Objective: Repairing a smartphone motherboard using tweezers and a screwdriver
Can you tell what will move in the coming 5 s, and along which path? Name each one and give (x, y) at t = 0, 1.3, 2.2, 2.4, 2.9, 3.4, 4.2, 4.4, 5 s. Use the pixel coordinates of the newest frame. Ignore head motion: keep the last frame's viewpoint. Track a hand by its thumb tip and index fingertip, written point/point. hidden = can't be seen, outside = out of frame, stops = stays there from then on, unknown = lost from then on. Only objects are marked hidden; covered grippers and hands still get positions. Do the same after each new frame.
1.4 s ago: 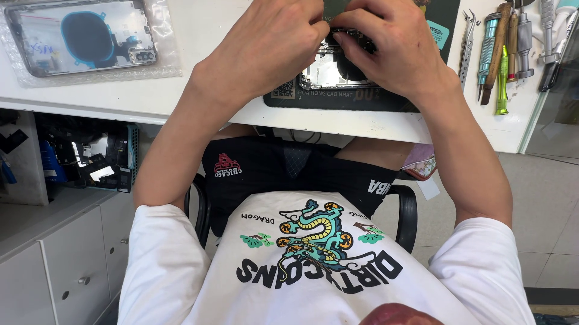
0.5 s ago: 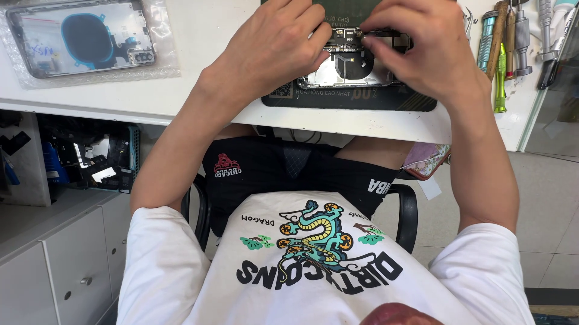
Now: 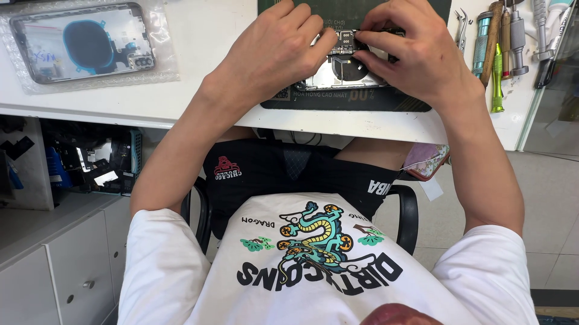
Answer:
curved metal tweezers: (461, 32) (461, 32) hidden hidden (399, 14) (391, 22) stops
left hand: (302, 22)/(307, 45) (329, 72)/(325, 30) (327, 89)/(345, 23) (326, 90)/(342, 15) (326, 93)/(340, 16) (326, 92)/(344, 18) (326, 93)/(346, 18) (326, 91)/(345, 18) (327, 95)/(342, 21)
right hand: (352, 44)/(360, 36) (364, 24)/(366, 21) (481, 20)/(489, 28) (439, 19)/(459, 21) (376, 22)/(377, 21) (371, 31)/(374, 31) stops

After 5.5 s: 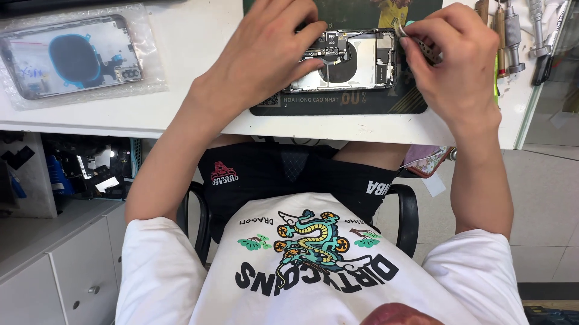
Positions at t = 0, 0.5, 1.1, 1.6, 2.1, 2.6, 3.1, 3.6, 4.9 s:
open smartphone chassis: (338, 60) (338, 61) (340, 61) (342, 60) (339, 59) (338, 60) (340, 64) (337, 74) (336, 74)
smartphone motherboard: (326, 44) (328, 44) (328, 45) (339, 44) (335, 42) (334, 43) (329, 46) (328, 53) (328, 53)
left hand: (318, 63)/(314, 29) (296, 38)/(303, 53) (322, 59)/(310, 55) (320, 40)/(310, 54) (324, 47)/(315, 46) (320, 31)/(313, 54) (312, 57)/(317, 34) (309, 53)/(316, 37) (306, 97)/(294, 27)
right hand: (407, 34)/(409, 32) (351, 50)/(347, 42) (347, 61)/(358, 60) (345, 53)/(362, 51) (349, 48)/(361, 36) (348, 45)/(351, 38) (354, 54)/(352, 35) (353, 60)/(356, 39) (354, 64)/(357, 45)

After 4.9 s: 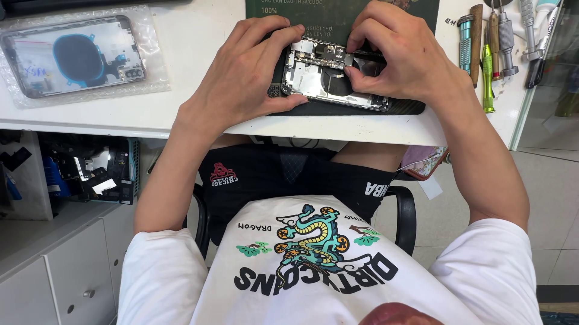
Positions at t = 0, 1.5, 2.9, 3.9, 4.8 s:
open smartphone chassis: (337, 76) (341, 68) (341, 59) stops
curved metal tweezers: hidden hidden (409, 46) (337, 76) (329, 67)
left hand: (308, 98)/(297, 29) (312, 99)/(298, 30) (312, 94)/(295, 26) (304, 105)/(286, 20) (303, 105)/(286, 19)
right hand: (354, 66)/(358, 47) (330, 62)/(339, 53) (402, 42)/(409, 32) (334, 73)/(319, 65) (328, 61)/(317, 58)

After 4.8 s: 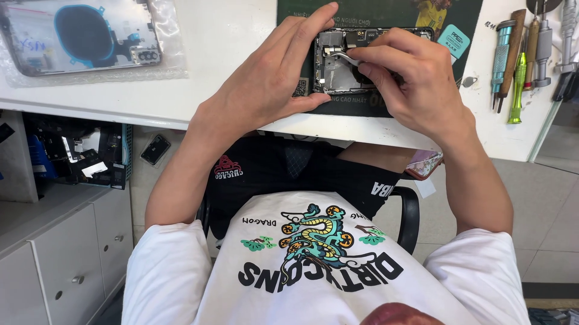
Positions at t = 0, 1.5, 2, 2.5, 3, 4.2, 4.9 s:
curved metal tweezers: (364, 66) (400, 90) (423, 75) (396, 76) (378, 81) (360, 78) (354, 78)
left hand: (330, 103)/(331, 10) (380, 77)/(367, 63) unknown
right hand: (363, 59)/(352, 54) (407, 92)/(398, 78) (418, 76)/(428, 63) (386, 72)/(391, 60) (365, 73)/(370, 62) (350, 72)/(350, 64) (350, 73)/(350, 68)

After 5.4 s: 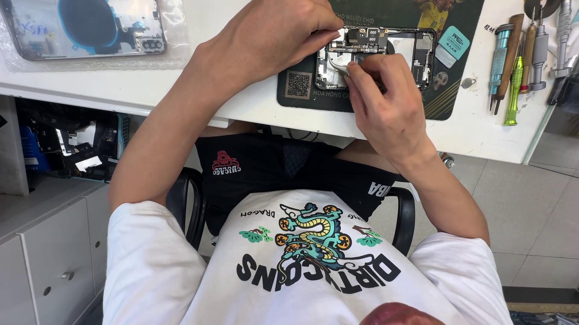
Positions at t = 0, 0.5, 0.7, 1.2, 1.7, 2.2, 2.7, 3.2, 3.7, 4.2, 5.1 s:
open smartphone chassis: (375, 59) (374, 59) (374, 58) (376, 58) (375, 59) (376, 58) (375, 58) (374, 58) (372, 55) (360, 53) (358, 48)
smartphone motherboard: (363, 39) (363, 39) (363, 39) (363, 39) (363, 39) (363, 39) (363, 39) (363, 39) (355, 42) (338, 55) (342, 50)
curved metal tweezers: (351, 74) (360, 72) (359, 72) (362, 71) (360, 71) (355, 71) (352, 73) (361, 72) (442, 55) (411, 45) (365, 114)
left hand: (334, 33)/(328, 39) (311, 32)/(325, 46) (310, 29)/(326, 48) (315, 32)/(330, 43) (316, 31)/(328, 44) (316, 34)/(328, 44) (317, 36)/(325, 46) (318, 36)/(327, 47) (305, 77)/(313, 53) (345, 103)/(330, 86) (342, 100)/(338, 90)
right hand: (355, 69)/(354, 64) (354, 68)/(357, 61) (354, 69)/(357, 61) (354, 67)/(358, 60) (354, 68)/(356, 60) (354, 67)/(356, 61) (357, 65)/(353, 63) (354, 68)/(355, 61) (447, 69)/(438, 60) (421, 47)/(410, 45) (370, 115)/(366, 105)

